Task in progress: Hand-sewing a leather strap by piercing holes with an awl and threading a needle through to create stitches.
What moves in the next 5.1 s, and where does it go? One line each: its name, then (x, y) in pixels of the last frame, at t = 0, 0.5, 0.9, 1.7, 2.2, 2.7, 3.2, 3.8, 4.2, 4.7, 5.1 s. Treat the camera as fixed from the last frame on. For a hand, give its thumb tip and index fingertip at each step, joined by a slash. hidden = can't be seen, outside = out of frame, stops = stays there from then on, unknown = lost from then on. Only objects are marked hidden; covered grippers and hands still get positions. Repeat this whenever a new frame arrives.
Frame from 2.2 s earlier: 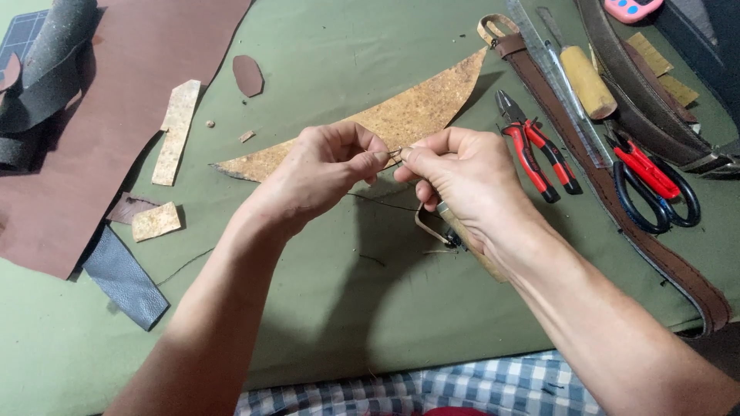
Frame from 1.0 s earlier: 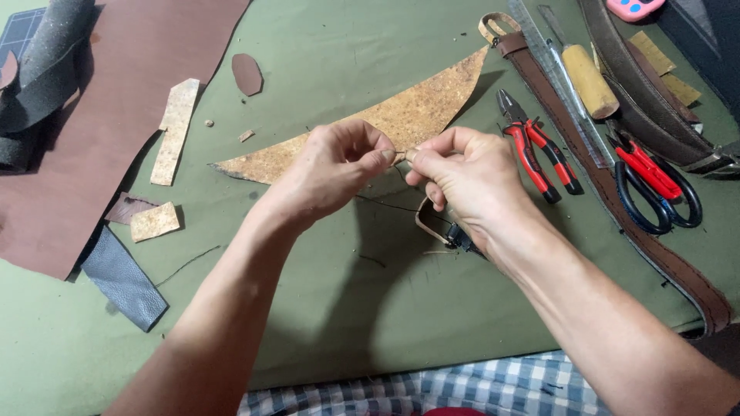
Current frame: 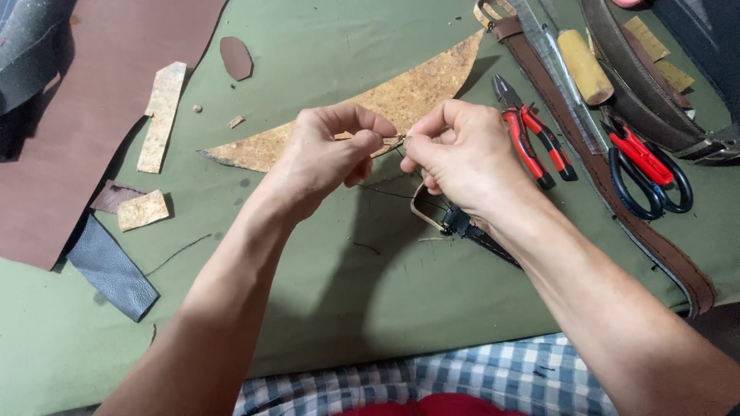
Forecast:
awl with pale wooden handle: hidden (480, 230) (444, 216) (441, 204) (441, 208) (439, 211) (442, 212) (437, 219) (437, 215) (440, 231) (469, 257)
small thin cork strip: (393, 141) (399, 143) (375, 148) (376, 142) (376, 145) (373, 147) (382, 148) (387, 139) (390, 143) (393, 147) (395, 150)
black sewing thread: (391, 191) (393, 170) (373, 185) (371, 185) (371, 128) (376, 134) (357, 181) (388, 134) (392, 156) (382, 189) (387, 189)
left hand: (374, 143)/(387, 135) (386, 145)/(391, 140) (370, 139)/(379, 138) (368, 133)/(371, 136) (361, 127)/(362, 122) (354, 134)/(352, 111) (386, 134)/(375, 134) (376, 145)/(379, 146) (377, 146)/(378, 149) (372, 151)/(378, 156) (378, 153)/(383, 155)
right hand: (414, 149)/(409, 144) (410, 152)/(409, 147) (394, 160)/(387, 145) (400, 155)/(389, 129) (399, 161)/(384, 127) (396, 163)/(381, 130) (400, 163)/(385, 128) (402, 171)/(389, 141) (407, 177)/(384, 135) (407, 182)/(390, 141) (411, 187)/(386, 161)

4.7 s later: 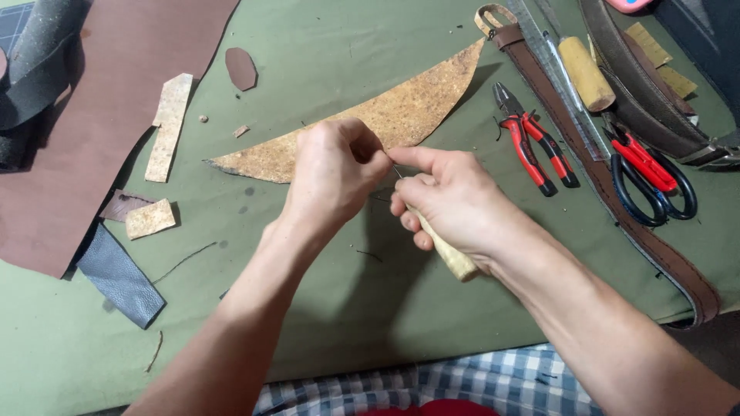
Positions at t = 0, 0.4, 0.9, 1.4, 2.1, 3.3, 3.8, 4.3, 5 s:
awl with pale wooden handle: (439, 240) (468, 266) (424, 198) (474, 266) (448, 271) (444, 242) (437, 234) (435, 227) (435, 221)
small thin cork strip: (392, 157) (395, 160) (391, 162) (390, 161) hidden hidden (379, 160) (374, 166) (377, 173)
black sewing thread: (382, 199) (387, 199) (390, 200) (387, 200) hidden (378, 197) (372, 165) (385, 154) (379, 147)
right hand: (406, 192)/(389, 150) (410, 197)/(385, 171) (413, 200)/(388, 177) (417, 187)/(389, 168) (400, 199)/(388, 180) (405, 191)/(386, 154) (405, 192)/(386, 157) (406, 183)/(386, 151) (404, 175)/(383, 142)

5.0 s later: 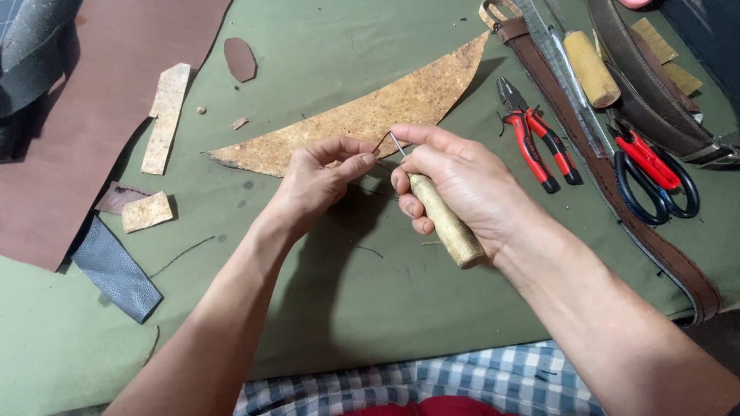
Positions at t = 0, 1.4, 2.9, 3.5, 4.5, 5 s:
awl with pale wooden handle: (439, 215) (538, 90) (575, 118) stops
small thin cork strip: (379, 166) (380, 168) (437, 147) (436, 148) (454, 161) (461, 151)
black sewing thread: (383, 140) (380, 143) (440, 152) (433, 147) (468, 163) (467, 162)
left hand: (371, 160)/(370, 152) (356, 167)/(355, 168) (426, 140)/(425, 141) (418, 127)/(414, 135) (479, 123)/(483, 130) (442, 162)/(445, 157)
right hand: (408, 168)/(387, 134) (525, 92)/(524, 55) (449, 157)/(445, 144) (443, 164)/(447, 151) (471, 149)/(473, 145) (485, 144)/(485, 148)

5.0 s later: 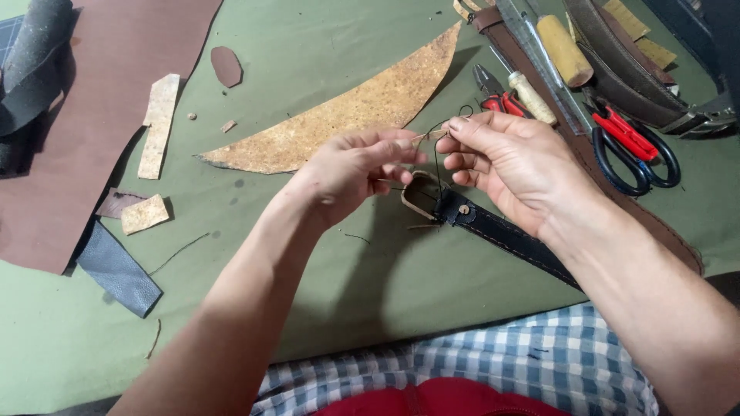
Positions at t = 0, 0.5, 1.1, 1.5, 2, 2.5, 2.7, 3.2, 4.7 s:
small thin cork strip: (430, 135) (421, 132) (423, 132) (424, 145) (423, 172) hidden hidden hidden (423, 192)
black sewing thread: (437, 144) (427, 147) (441, 136) (442, 144) (438, 152) (473, 166) (481, 162) (473, 157) (438, 163)
left hand: (412, 147)/(418, 143) (398, 120)/(401, 127) (403, 130)/(406, 119) (416, 129)/(418, 111) (411, 162)/(406, 145) (416, 189)/(420, 177) (419, 192)/(423, 185) (419, 195)/(424, 185) (438, 150)/(440, 158)
right hand: (451, 126)/(452, 130) (447, 134)/(443, 140) (448, 144)/(445, 147) (437, 155)/(442, 157) (451, 142)/(452, 143) (506, 144)/(501, 142) (515, 133)/(511, 131) (493, 125)/(490, 127) (462, 164)/(451, 144)

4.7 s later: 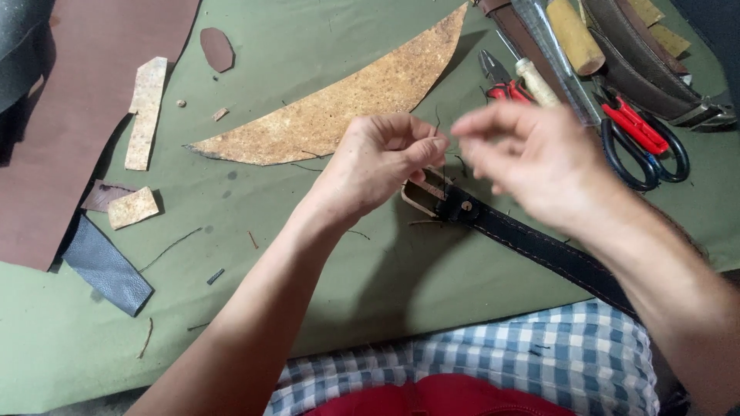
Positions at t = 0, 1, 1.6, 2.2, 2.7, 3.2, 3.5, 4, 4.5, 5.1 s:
black stitched leather strap with buckle: (538, 248) (452, 213) (478, 224) (489, 233) (473, 226) (462, 218) (462, 219) (520, 244) stops
black sewing thread: (443, 156) (435, 151) (430, 148) (413, 164) (412, 165) (410, 166) (410, 166) (418, 159) (442, 156) (438, 147)
left hand: (443, 143)/(444, 151) (427, 131)/(432, 135) (365, 167)/(372, 144) (379, 168)/(379, 160) (382, 163)/(385, 156) (380, 161)/(386, 157) (381, 159)/(385, 155) (399, 147)/(403, 142) (429, 141)/(446, 133) (430, 127)/(448, 105)
right hand: (468, 157)/(456, 135) (447, 199)/(442, 188) (457, 184)/(449, 184) (456, 186)/(447, 184) (451, 190)/(441, 189) (446, 190)/(441, 190) (448, 185)/(441, 189) (454, 176)/(445, 173) (444, 157)/(441, 154) (453, 163)/(443, 161)

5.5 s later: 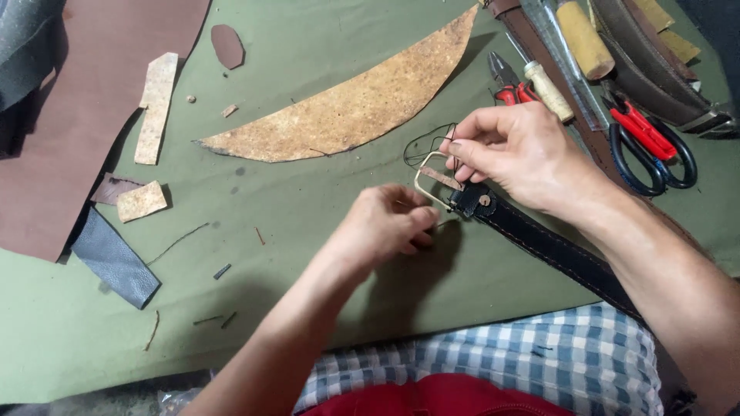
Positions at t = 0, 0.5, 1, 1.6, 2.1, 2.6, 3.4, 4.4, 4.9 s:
black stitched leather strap with buckle: (543, 246) (536, 246) (455, 222) (429, 214) (430, 210) (414, 208) (459, 222) (381, 196) (416, 203)
small thin cork strip: (439, 178) (423, 157) (325, 44) (295, 95) (293, 110) (294, 112) (295, 114) (295, 107) (307, 110)
black sewing thread: (425, 141) (429, 116) (378, 94) (321, 71) (322, 70) (312, 66) (297, 84) (305, 61) (316, 92)
left hand: (438, 215)/(427, 210) (444, 183)/(441, 184) (347, 76)/(361, 85) (318, 111)/(328, 121) (304, 121)/(301, 133) (318, 92)/(322, 105) (287, 73)/(282, 78) (295, 43)/(296, 54) (307, 112)/(284, 114)
right hand: (451, 150)/(446, 148) (419, 122)/(424, 131) outside/(345, 1) (319, 38)/(319, 45) (317, 42)/(323, 46) (303, 50)/(301, 54) (398, 34)/(391, 20) (305, 103)/(314, 101) (313, 87)/(313, 96)

